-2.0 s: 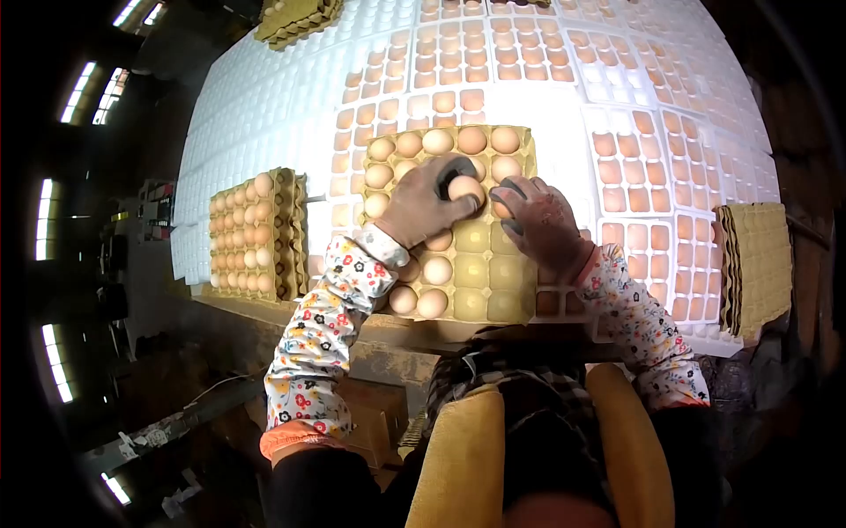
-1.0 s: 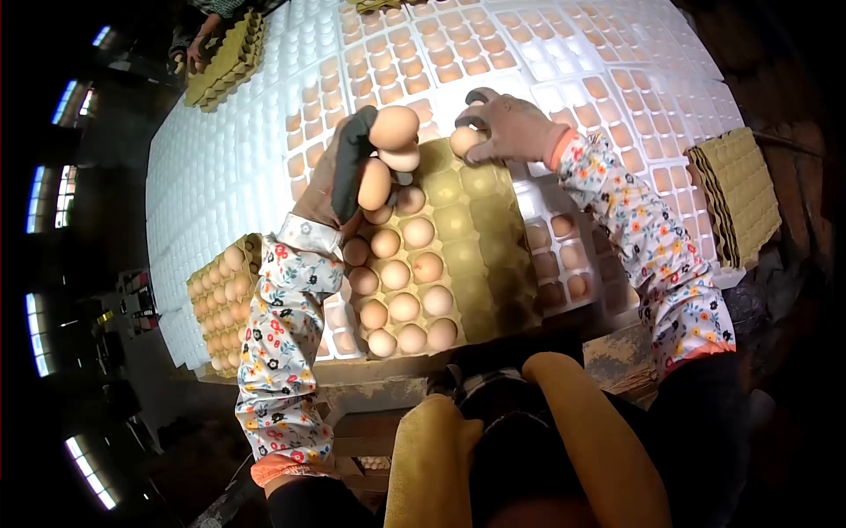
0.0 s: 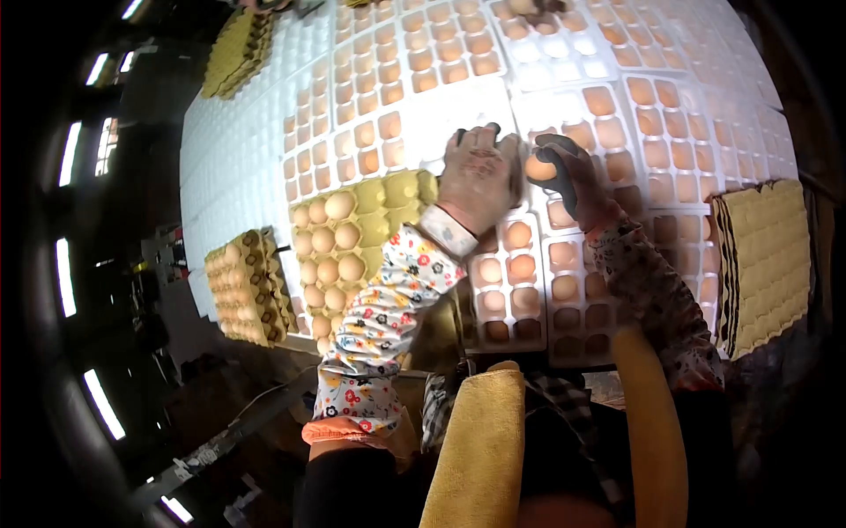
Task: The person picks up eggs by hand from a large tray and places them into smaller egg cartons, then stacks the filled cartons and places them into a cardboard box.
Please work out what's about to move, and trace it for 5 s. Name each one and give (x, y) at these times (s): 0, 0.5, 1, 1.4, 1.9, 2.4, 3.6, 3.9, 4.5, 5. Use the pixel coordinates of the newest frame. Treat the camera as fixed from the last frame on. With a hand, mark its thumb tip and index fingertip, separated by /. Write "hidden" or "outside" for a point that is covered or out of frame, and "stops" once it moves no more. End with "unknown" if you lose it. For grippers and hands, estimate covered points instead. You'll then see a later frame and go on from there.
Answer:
handful of brown eggs: hidden (289, 222) (260, 222) (257, 242) (271, 241) (406, 133) hidden hidden hidden hidden
handful of brown eggs: hidden hidden (324, 187) (300, 216) (339, 237) (474, 144) hidden hidden hidden hidden
handful of brown eggs: hidden hidden hidden hidden hidden hidden (276, 269) (321, 274) (300, 291) (364, 124)
handful of brown eggs: hidden hidden hidden hidden hidden hidden (334, 275) (349, 290) (389, 311) (551, 105)
left hand: (510, 176)/(510, 148) (298, 227)/(293, 204) (249, 208)/(260, 198) (248, 238)/(263, 226) (249, 222)/(278, 224) (406, 150)/(408, 114) (259, 267)/(270, 255) (332, 283)/(325, 262) (311, 315)/(303, 285) (364, 130)/(359, 115)
right hand: (539, 156)/(533, 146) (330, 213)/(332, 188) (317, 193)/(322, 172) (295, 217)/(301, 189) (340, 253)/(348, 228) (473, 138)/(486, 130) (336, 290)/(327, 255) (337, 286)/(337, 265) (379, 318)/(374, 283) (539, 94)/(538, 83)

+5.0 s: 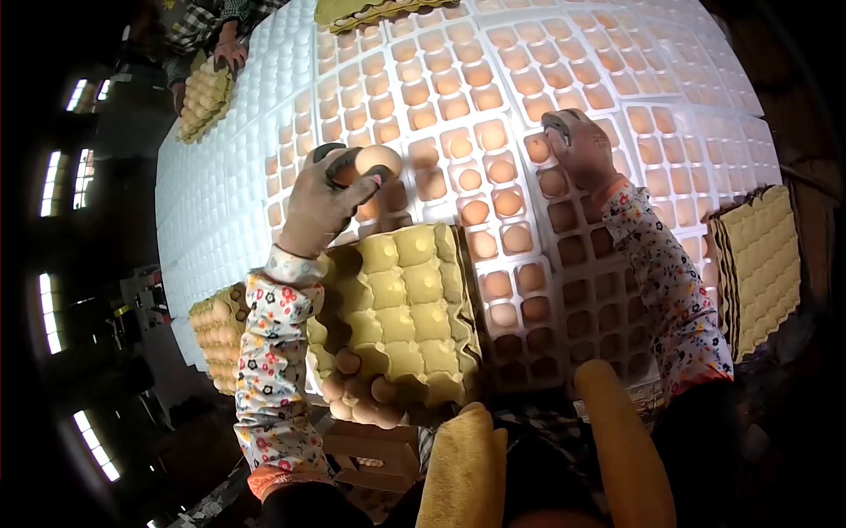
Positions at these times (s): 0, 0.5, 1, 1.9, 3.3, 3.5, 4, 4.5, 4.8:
handful of brown eggs: (370, 172) (395, 172) hidden hidden hidden hidden hidden hidden hidden
handful of brown eggs: hidden hidden (284, 381) (318, 387) (366, 334) (356, 336) (360, 336) (191, 304) (239, 252)
handful of brown eggs: hidden hidden hidden (369, 400) (728, 134) (717, 119) (563, 225) (230, 325) (248, 253)
left hand: (372, 180)/(362, 160) (396, 185)/(404, 167) (316, 401)/(300, 377) (327, 403)/(318, 377) (319, 334)/(375, 303) (306, 340)/(350, 300) (317, 321)/(360, 311) (185, 312)/(193, 295) (241, 272)/(246, 251)
right hand: (549, 131)/(546, 119) (499, 183)/(493, 162) (361, 351)/(353, 309) (372, 411)/(362, 378) (733, 128)/(723, 114) (726, 121)/(728, 102) (585, 245)/(563, 196) (217, 329)/(232, 301) (257, 264)/(247, 252)

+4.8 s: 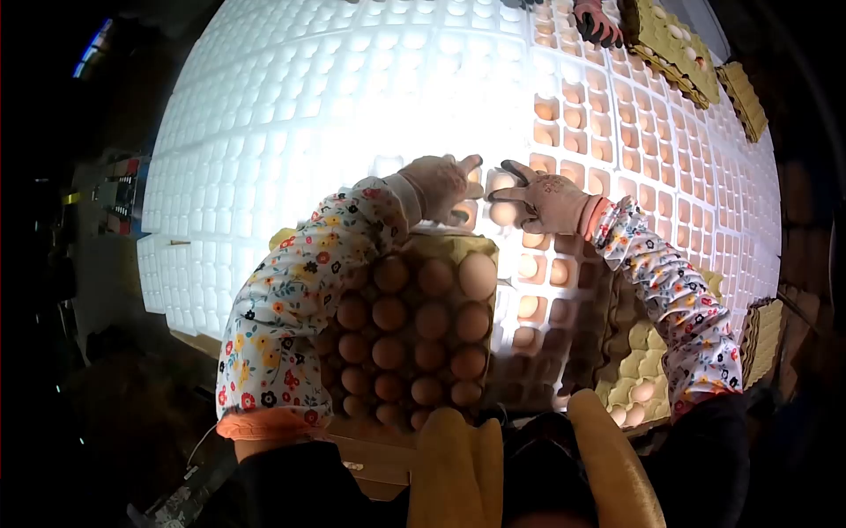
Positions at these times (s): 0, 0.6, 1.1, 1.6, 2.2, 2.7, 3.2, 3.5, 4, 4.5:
yellow pulp egg tray: (654, 350) (654, 350) (654, 350) (654, 350) (654, 350) (657, 333) (735, 374) (775, 353) (769, 350) (764, 345)
pair of brown eggs: hidden hidden (663, 400) (626, 432) (439, 148) (462, 159) hidden hidden hidden hidden
brown egg: hidden hidden (633, 411) (668, 381) (497, 224) (489, 253) hidden hidden hidden hidden
left hand: (461, 217)/(474, 188) (566, 235)/(575, 209) (665, 405)/(674, 377) (623, 439)/(615, 412) (457, 152)/(453, 148) (472, 184)/(467, 159) (637, 284)/(635, 259) (598, 380)/(585, 354) (601, 377)/(582, 363) (608, 376)/(590, 361)
right hand: (526, 224)/(497, 195) (729, 277)/(717, 248) (641, 442)/(657, 420) (695, 387)/(673, 387) (495, 245)/(492, 228) (609, 379)/(656, 340) (697, 437)/(725, 414) (781, 345)/(787, 344) (755, 369)/(766, 351) (742, 357)/(759, 341)

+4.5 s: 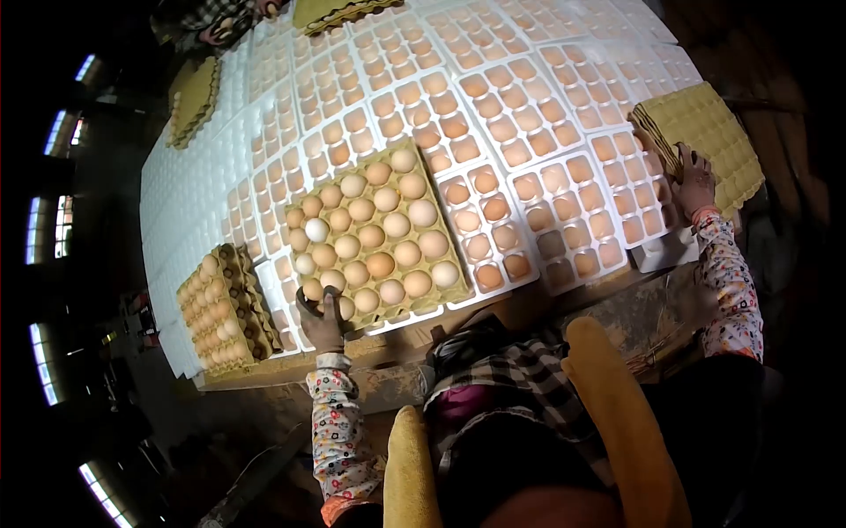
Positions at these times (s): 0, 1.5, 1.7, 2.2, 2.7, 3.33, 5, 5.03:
yellow pulp egg tray: (701, 145) (601, 172) stops
pulp tray of brown eggs with one white egg: (373, 238) (471, 335) (428, 299) (189, 341) (186, 327) stops
pair of brown eggs: hidden hidden hidden hidden hidden hidden (245, 327) (265, 315)
left hand: (329, 294)/(303, 287) (311, 371)/(316, 328) (266, 372)/(267, 326) (144, 419)/(136, 395) (166, 364)/(162, 358) (168, 352)/(162, 348) (216, 352)/(211, 339) (218, 352)/(212, 337)
right hand: (674, 183)/(680, 143) (495, 422)/(505, 388) (480, 395)/(492, 361) (175, 398)/(167, 371) (161, 328)/(167, 318) (174, 380)/(171, 361) (247, 338)/(240, 315) (265, 326)/(261, 303)

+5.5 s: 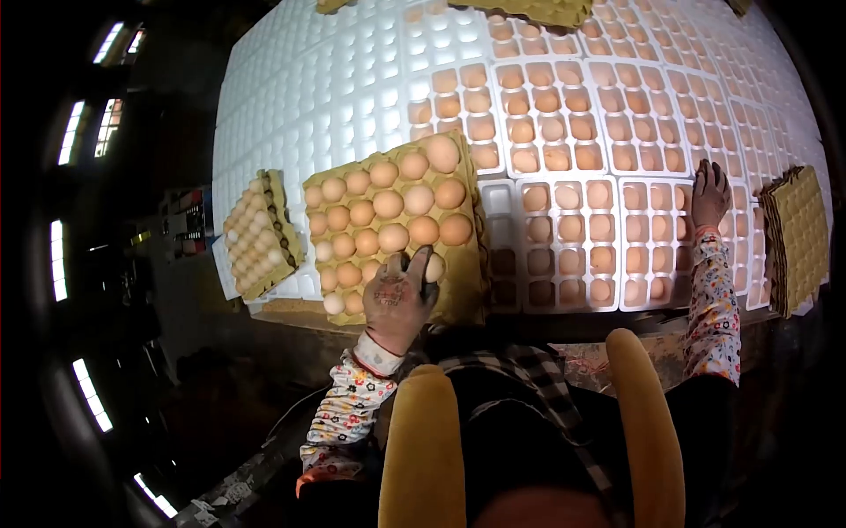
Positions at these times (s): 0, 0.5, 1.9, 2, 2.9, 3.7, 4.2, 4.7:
handful of brown eggs: (423, 268) (385, 235) (349, 115) hidden hidden hidden hidden hidden
handful of brown eggs: hidden hidden (327, 201) (327, 201) (288, 190) (331, 154) (315, 145) hidden
handful of brown eggs: hidden hidden (363, 179) (363, 179) (355, 185) (369, 141) (403, 90) hidden
left hand: (432, 285)/(424, 248) (404, 254)/(393, 219) (353, 97)/(353, 81) (316, 127)/(321, 109) (278, 193)/(294, 174) (336, 154)/(339, 140) (315, 130)/(314, 119) (303, 237)/(302, 213)
right hand: (699, 172)/(706, 160) (454, 252)/(439, 219) (344, 116)/(355, 105) (386, 139)/(391, 113) (330, 194)/(329, 170) (342, 148)/(367, 136) (385, 91)/(381, 79) (341, 231)/(336, 200)

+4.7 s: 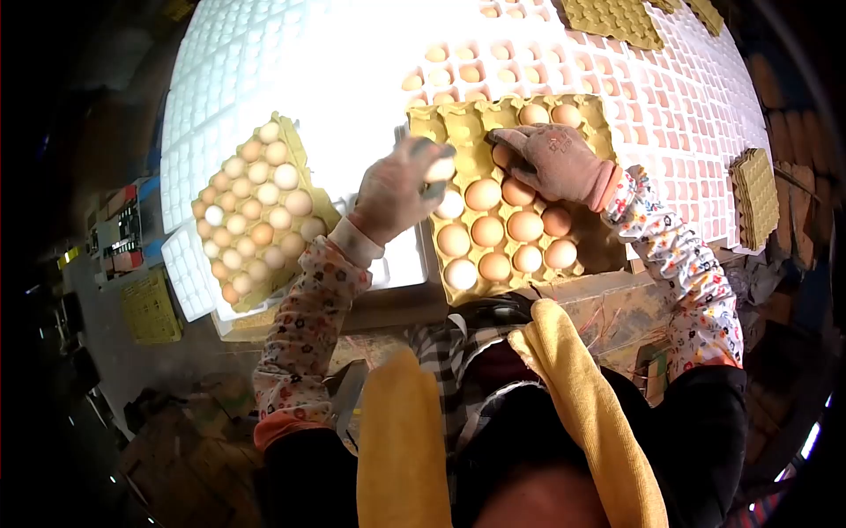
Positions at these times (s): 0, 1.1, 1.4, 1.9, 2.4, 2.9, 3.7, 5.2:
handful of brown eggs: (438, 168) (385, 201) (333, 127) (341, 94) hidden hidden hidden hidden
handful of brown eggs: (509, 154) (490, 221) (388, 107) (359, 79) hidden hidden hidden hidden
handful of brown eggs: hidden hidden hidden hidden (543, 115) (547, 157) (469, 215) hidden
handful of brown eggs: hidden hidden hidden hidden (575, 114) (623, 134) (589, 166) hidden
left hand: (433, 180)/(436, 145) (395, 192)/(398, 176) (335, 135)/(330, 125) (348, 84)/(345, 68) (549, 132)/(551, 92) (564, 166)/(544, 140) (473, 189)/(484, 195) (467, 304)/(464, 265)
right hand: (519, 169)/(502, 132) (493, 244)/(487, 221) (388, 133)/(388, 111) (355, 65)/(356, 57) (591, 119)/(574, 70) (619, 139)/(610, 119) (589, 165)/(577, 150) (575, 251)/(577, 205)

